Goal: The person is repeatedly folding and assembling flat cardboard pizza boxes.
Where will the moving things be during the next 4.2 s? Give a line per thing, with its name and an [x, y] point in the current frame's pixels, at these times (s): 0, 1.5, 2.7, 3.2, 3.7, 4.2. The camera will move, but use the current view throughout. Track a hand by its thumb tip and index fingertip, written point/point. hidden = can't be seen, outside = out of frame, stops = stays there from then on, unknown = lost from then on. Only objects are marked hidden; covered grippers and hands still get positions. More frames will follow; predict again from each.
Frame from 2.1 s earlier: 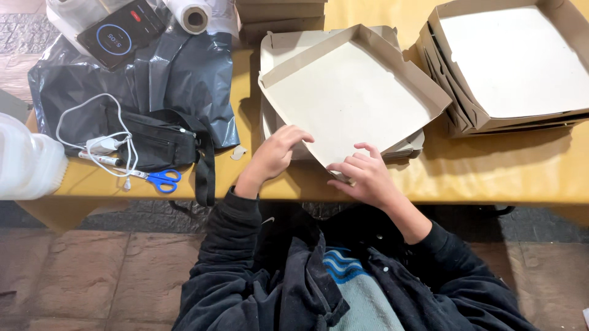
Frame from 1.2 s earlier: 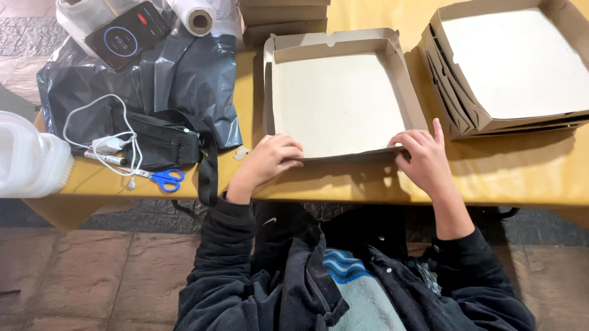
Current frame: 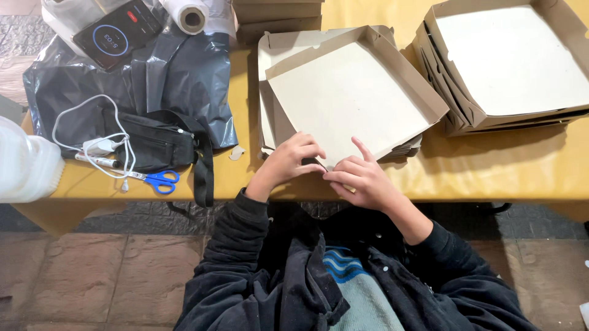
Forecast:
cardboard pizza box tray: [352, 99] [342, 103] [339, 94] [399, 76] [510, 63] [535, 51]
left hand: [326, 171]/[322, 159] [290, 153]/[289, 145] [291, 157]/[281, 144] [345, 157]/[330, 142] [433, 136]/[431, 123] [477, 113]/[482, 102]
right hand: [330, 182]/[326, 178] [370, 173]/[363, 167] [416, 138]/[415, 133] [494, 131]/[501, 117] outside outside

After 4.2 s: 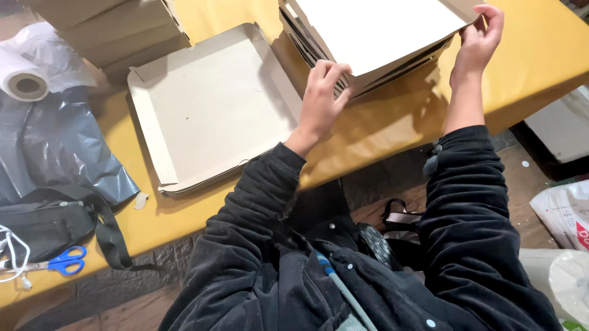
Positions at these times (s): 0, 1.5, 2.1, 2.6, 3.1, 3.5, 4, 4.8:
cardboard pizza box tray: [377, 14] [373, 26] stops
cardboard pizza box tray: [216, 109] [220, 112] [219, 111] [219, 109] [212, 106] [211, 107] [213, 109] [204, 116]
left hand: [352, 86]/[351, 75] [248, 173]/[244, 156] [242, 169]/[242, 160] [234, 153]/[242, 144] [217, 154]/[231, 143] [223, 153]/[231, 143] [233, 157]/[240, 149] [203, 189]/[202, 187]
right hand: [467, 28]/[476, 12] [321, 128]/[314, 121] [321, 120]/[312, 117] [320, 119]/[310, 113] [315, 112]/[307, 106] [309, 109]/[308, 107] [301, 119]/[304, 111] [304, 111]/[303, 109]

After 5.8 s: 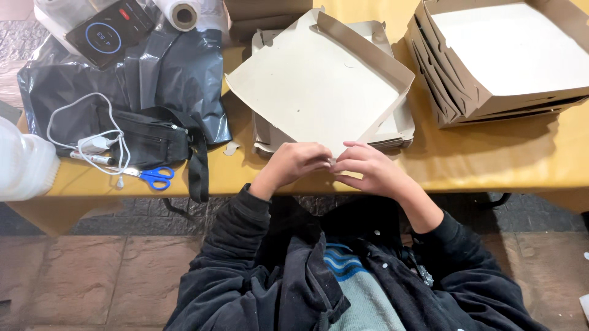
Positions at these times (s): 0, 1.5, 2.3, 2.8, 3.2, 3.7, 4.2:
cardboard pizza box tray: [319, 87] [341, 98] [341, 96] [343, 92] [346, 92] [342, 91] [337, 96]
left hand: [329, 165]/[330, 158] [280, 147]/[284, 142] [324, 179]/[330, 176] [328, 171]/[328, 162] [334, 178]/[343, 157] [328, 167]/[329, 154] [291, 152]/[294, 144]
right hand: [334, 177]/[333, 170] [377, 166]/[382, 163] [361, 157]/[349, 151] [339, 177]/[330, 176] [339, 168]/[337, 165] [336, 179]/[336, 165] [377, 165]/[375, 162]

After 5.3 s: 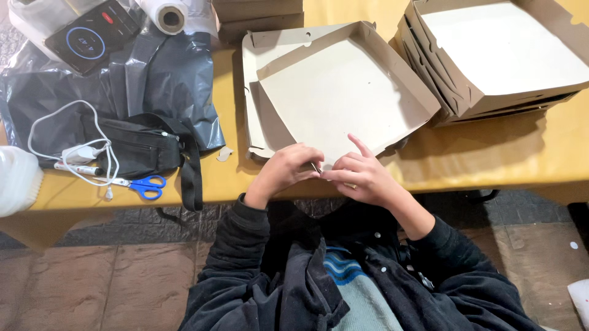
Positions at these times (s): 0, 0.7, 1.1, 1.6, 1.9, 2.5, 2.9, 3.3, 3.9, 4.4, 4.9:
cardboard pizza box tray: [345, 99] [345, 94] [347, 95] [330, 90] [355, 63] [509, 31] [533, 33] [515, 44] [512, 52] stops
left hand: [321, 177]/[320, 164] [323, 180]/[331, 153] [321, 177]/[327, 166] [307, 172]/[311, 165] [328, 154]/[331, 146] [474, 80]/[485, 76] [491, 79]/[500, 78] [492, 100]/[477, 97] [396, 128]/[400, 118] [348, 145]/[349, 135] [349, 123]/[346, 126]
right hand: [332, 178]/[323, 176] [327, 169]/[322, 165] [339, 166]/[336, 159] [393, 155]/[401, 144] [391, 151]/[398, 140] [389, 151]/[393, 142] [391, 153]/[394, 144] [389, 152]/[394, 144] [394, 149]/[397, 139] [408, 140]/[409, 123] [412, 125]/[411, 114]

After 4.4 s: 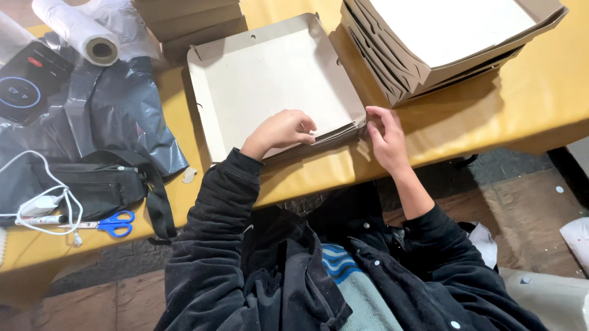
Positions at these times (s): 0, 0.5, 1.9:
left hand: [313, 141]/[313, 131] [308, 120]/[308, 123] [312, 129]/[311, 131]
right hand: [370, 126]/[368, 109] [371, 111]/[367, 100] [345, 114]/[349, 107]

